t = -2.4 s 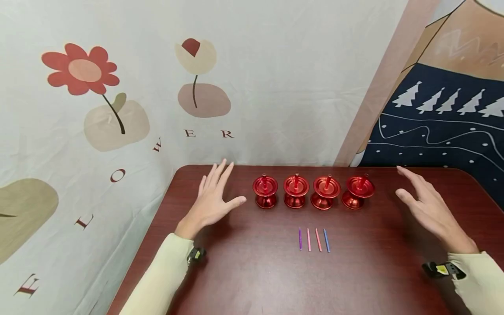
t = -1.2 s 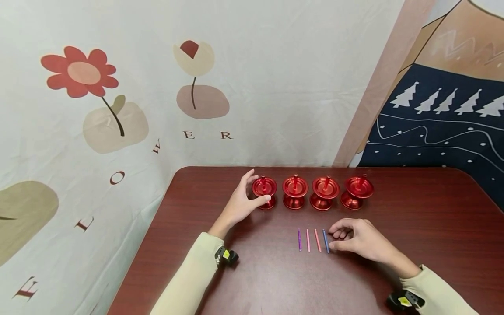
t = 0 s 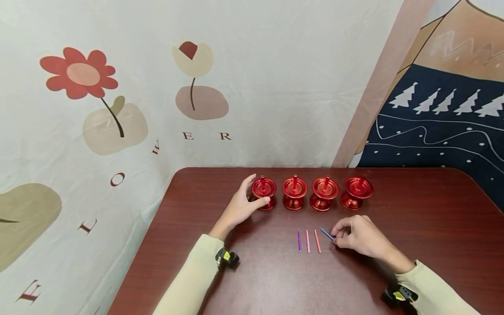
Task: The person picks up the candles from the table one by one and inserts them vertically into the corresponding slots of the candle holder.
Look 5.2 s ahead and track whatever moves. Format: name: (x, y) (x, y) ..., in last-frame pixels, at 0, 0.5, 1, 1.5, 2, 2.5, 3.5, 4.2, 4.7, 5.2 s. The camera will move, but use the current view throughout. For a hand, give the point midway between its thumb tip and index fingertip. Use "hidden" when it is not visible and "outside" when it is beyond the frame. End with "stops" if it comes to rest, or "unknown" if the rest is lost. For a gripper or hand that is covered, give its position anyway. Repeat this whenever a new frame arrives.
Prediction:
blue candle: (328, 234) (327, 235) (327, 233) (322, 227) (301, 213) (280, 192) (266, 169) (264, 169) stops
right hand: (328, 241) (329, 240) (330, 238) (324, 232) (302, 221) (278, 201) (258, 173) (257, 173) (257, 175) (261, 179)

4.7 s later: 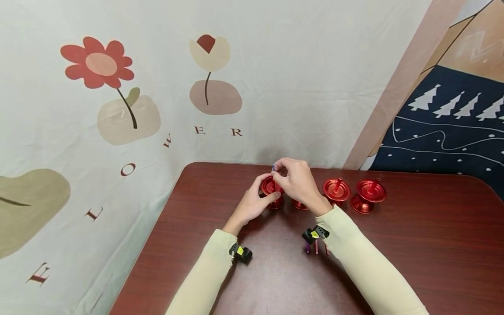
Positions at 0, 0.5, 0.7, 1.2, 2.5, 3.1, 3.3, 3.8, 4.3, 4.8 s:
coral red candle: (326, 249) (326, 249) (326, 249) (326, 249) (328, 243) (327, 237) (326, 236) (325, 236) (325, 230) (321, 205)
left hand: (269, 183) (269, 183) (267, 182) (258, 172) (298, 183) (298, 185) (297, 184) (298, 183) (300, 184) (302, 186)
right hand: (267, 173) (272, 177) (283, 184) (317, 204) (319, 249) (325, 244) (326, 243) (328, 239) (327, 234) (317, 215)

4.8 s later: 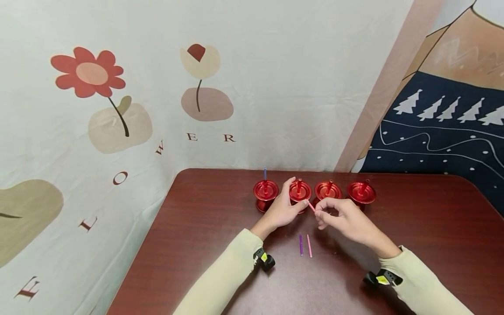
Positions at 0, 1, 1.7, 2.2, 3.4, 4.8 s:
coral red candle: (312, 207) (309, 171) (303, 172) (302, 173) (298, 175) (302, 173)
right hand: (309, 217) (297, 176) (294, 178) (294, 179) (291, 181) (291, 176)

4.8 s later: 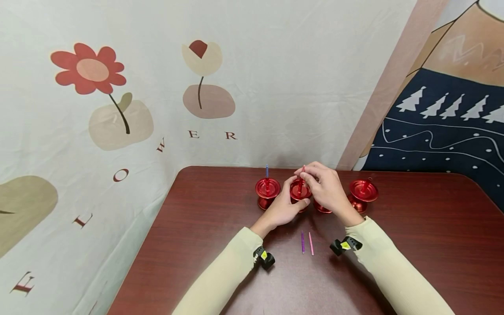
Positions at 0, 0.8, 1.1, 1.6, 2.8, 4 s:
pink candle: (311, 243) (311, 243) (311, 243) (311, 244) (327, 239) (342, 166)
left hand: (296, 188) (295, 188) (294, 188) (292, 199) (322, 200) (323, 189)
right hand: (293, 174) (300, 180) (308, 205) (304, 245) (330, 249) (334, 175)

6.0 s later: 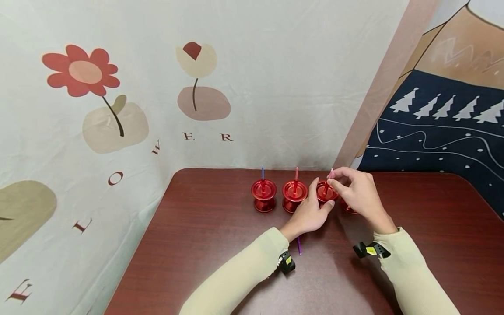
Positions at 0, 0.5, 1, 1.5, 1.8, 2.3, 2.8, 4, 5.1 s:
purple candle: (299, 245) (299, 245) (299, 245) (299, 245) (311, 243) (330, 240) (349, 237) (381, 171) (369, 175)
left hand: (319, 189) (319, 190) (319, 189) (320, 191) (319, 195) (329, 210) (348, 205) (352, 192) (350, 191)
right hand: (323, 181) (323, 177) (326, 201) (301, 250) (293, 245) (315, 241) (351, 245) (371, 178) (362, 176)

